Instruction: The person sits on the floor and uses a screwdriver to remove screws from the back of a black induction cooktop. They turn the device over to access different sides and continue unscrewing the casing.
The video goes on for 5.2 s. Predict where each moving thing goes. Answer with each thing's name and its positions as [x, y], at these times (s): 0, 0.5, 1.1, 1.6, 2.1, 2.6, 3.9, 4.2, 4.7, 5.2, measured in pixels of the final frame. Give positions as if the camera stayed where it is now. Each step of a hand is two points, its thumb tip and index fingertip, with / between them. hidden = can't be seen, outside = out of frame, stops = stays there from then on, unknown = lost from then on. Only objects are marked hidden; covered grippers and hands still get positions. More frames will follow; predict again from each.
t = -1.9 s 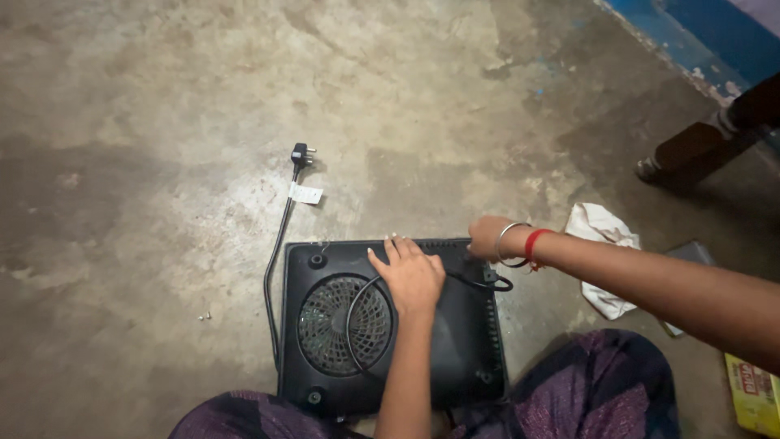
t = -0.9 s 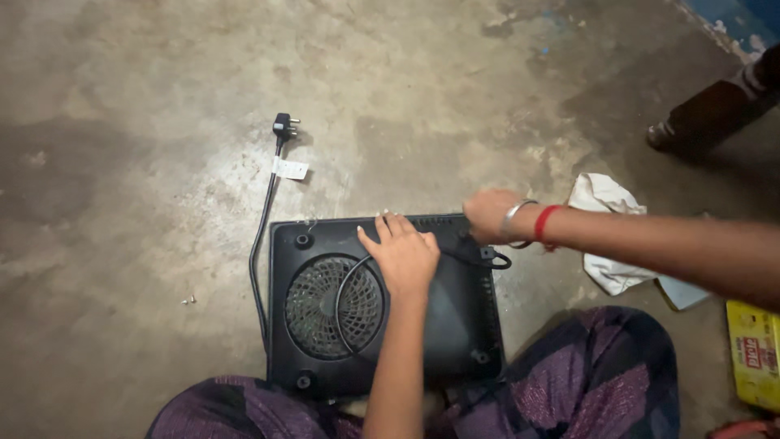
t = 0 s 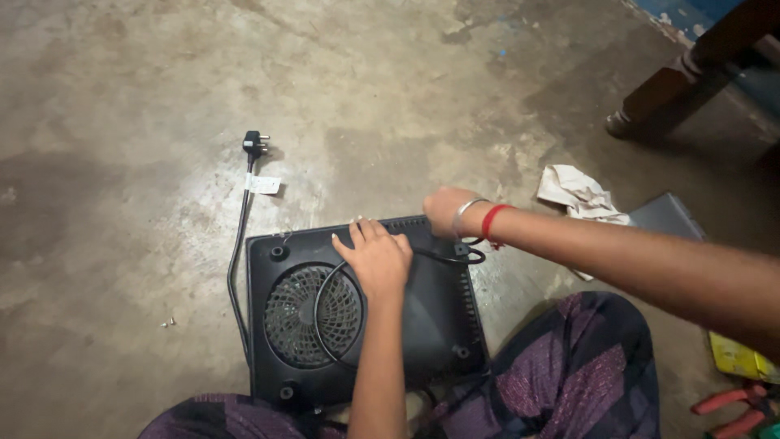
black induction cooktop: [366, 313] [366, 313] [366, 313] [366, 313] [366, 313] [366, 313] [366, 313] [366, 313] [376, 309] [373, 284]
yellow screwdriver: hidden hidden hidden hidden hidden hidden hidden [398, 213] [358, 281] [398, 242]
left hand: [392, 236]/[367, 220] [392, 237]/[369, 223] [390, 237]/[365, 222] [393, 237]/[368, 221] [394, 238]/[368, 222] [391, 237]/[366, 221] [392, 233]/[365, 220] [393, 231]/[374, 214] [308, 304]/[265, 297] [326, 263]/[274, 253]
right hand: [441, 223]/[444, 222] [434, 244]/[422, 213] [460, 230]/[453, 226] [438, 223]/[450, 223] [456, 241]/[460, 232] [443, 232]/[447, 230] [447, 218]/[441, 221] [417, 210]/[403, 206] [367, 289]/[357, 278] [419, 267]/[406, 256]

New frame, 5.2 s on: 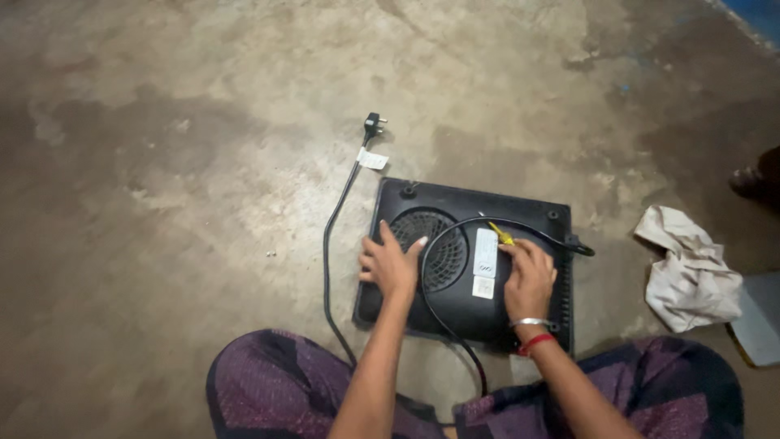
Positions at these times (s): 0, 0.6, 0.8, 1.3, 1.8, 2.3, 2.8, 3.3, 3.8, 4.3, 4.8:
black induction cooktop: [469, 265] [491, 245] stops
yellow screwdriver: [500, 233] [547, 276] [481, 275] [450, 263] [432, 269] hidden hidden hidden hidden hidden hidden
left hand: [426, 240]/[383, 221] [407, 284]/[407, 254] [409, 286]/[406, 253] [411, 301]/[407, 228] [413, 297]/[408, 226] [418, 299]/[410, 226] [414, 278]/[414, 221] [410, 266]/[413, 223] [417, 283]/[413, 223] [413, 286]/[420, 238] [410, 282]/[412, 233]
right hand: [515, 260]/[505, 248] [567, 273]/[555, 267] [488, 273]/[489, 269] [444, 269]/[453, 263] [433, 269]/[442, 264] [425, 272]/[436, 270] [427, 271]/[438, 268] [425, 292]/[432, 291] [434, 269]/[440, 259] [448, 288]/[452, 284] [428, 278]/[438, 264]

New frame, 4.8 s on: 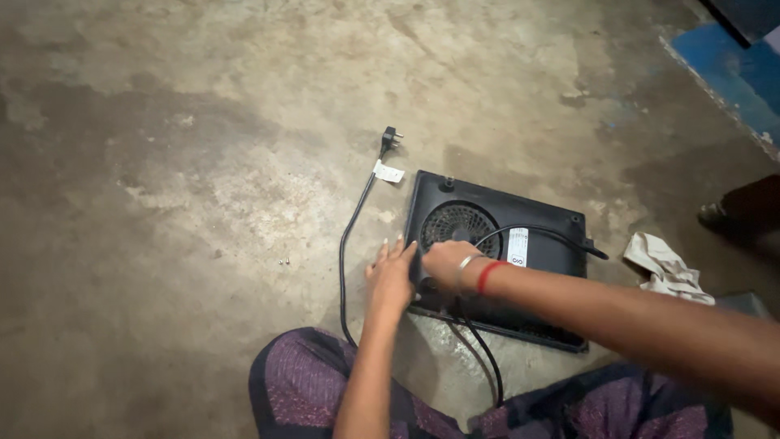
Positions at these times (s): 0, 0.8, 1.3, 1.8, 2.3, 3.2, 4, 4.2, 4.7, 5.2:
yellow screwdriver: hidden hidden hidden hidden hidden hidden [456, 285] [451, 283] [437, 289] [424, 289]
left hand: [410, 291]/[413, 243] [423, 279]/[430, 266] [387, 260]/[396, 240] [391, 250]/[402, 234] [421, 276]/[423, 270] [393, 284]/[408, 263] [380, 271]/[395, 250] [381, 270]/[395, 250] stops
right hand: [431, 286]/[440, 274] [433, 274]/[447, 268] [424, 301]/[427, 302] [444, 307]/[449, 307] [430, 286]/[432, 286] [446, 278]/[443, 276] [458, 293]/[451, 280] [456, 290]/[448, 280] [452, 293]/[442, 289] [443, 296]/[434, 290]

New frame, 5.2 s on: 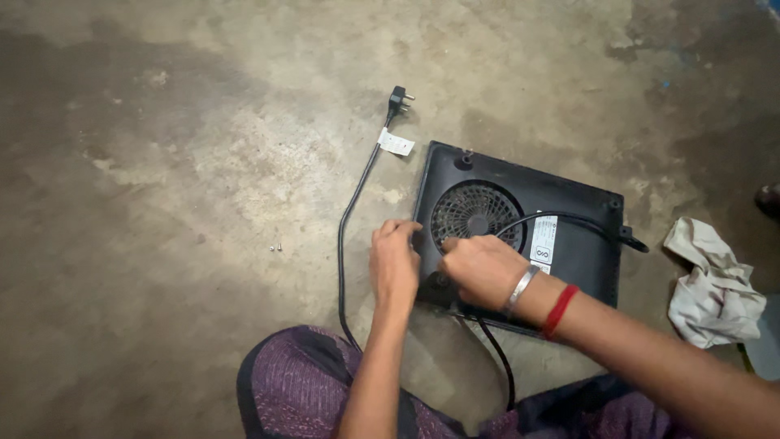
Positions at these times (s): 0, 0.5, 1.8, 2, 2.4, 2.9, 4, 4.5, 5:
right hand: [467, 284]/[457, 276] [473, 292]/[456, 282] [483, 285]/[469, 277] [479, 287]/[466, 278] [476, 289]/[464, 280] [478, 289]/[461, 277] [479, 288]/[460, 280] [474, 289]/[460, 282] [467, 298]/[463, 293]

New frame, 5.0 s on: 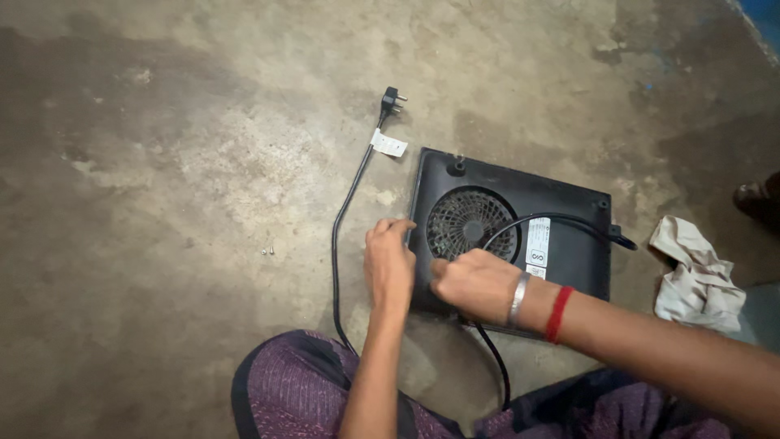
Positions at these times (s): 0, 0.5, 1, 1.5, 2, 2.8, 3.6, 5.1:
black induction cooktop: [512, 246] [512, 246] [512, 246] [512, 246] [512, 246] [547, 244] [396, 218] [419, 165]
yellow screwdriver: hidden hidden hidden [597, 208] [622, 262] hidden [645, 268] [645, 268]
left hand: [399, 246]/[411, 223] [397, 245]/[411, 223] [399, 245]/[412, 223] [401, 247]/[410, 230] [399, 243]/[389, 231] [413, 236]/[406, 233] [287, 179]/[313, 150] [360, 210]/[332, 207]
right hand: [460, 296]/[456, 291] [460, 296]/[457, 294] [444, 324]/[450, 321] [603, 230]/[616, 224] [612, 271]/[627, 272] [636, 235]/[609, 241] [313, 160]/[339, 154] [498, 142]/[515, 170]

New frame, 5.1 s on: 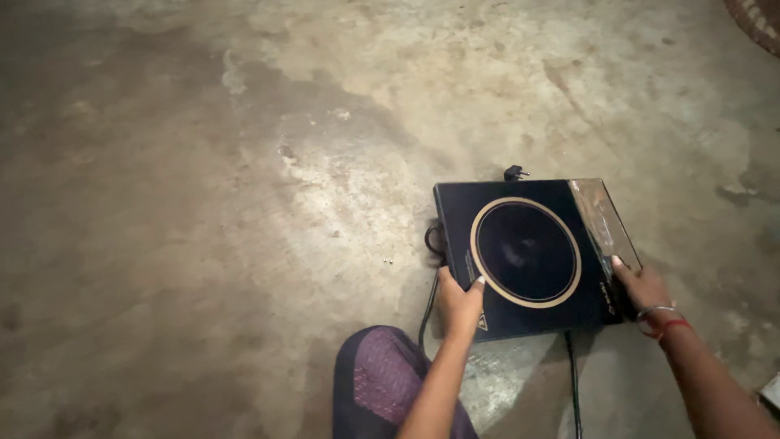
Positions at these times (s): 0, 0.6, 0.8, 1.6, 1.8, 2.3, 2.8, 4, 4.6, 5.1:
black induction cooktop: [540, 256] [642, 284] [664, 297] [567, 316] [578, 318] [583, 310] [595, 312] outside outside outside
left hand: [481, 277]/[457, 268] [682, 334]/[617, 265] [696, 346]/[624, 270] [552, 225]/[532, 185] [549, 253]/[515, 215] [551, 273]/[523, 230] [488, 294]/[452, 292] [500, 268]/[492, 253] [498, 263]/[501, 258] [374, 252]/[372, 251]
right hand: [611, 259]/[623, 290] [683, 320]/[653, 337] [690, 334]/[669, 351] [631, 338]/[678, 332] [637, 342]/[680, 335] [710, 345]/[772, 333] [617, 378]/[660, 354] [694, 265]/[741, 275] [699, 256]/[741, 262] [696, 257]/[742, 264]

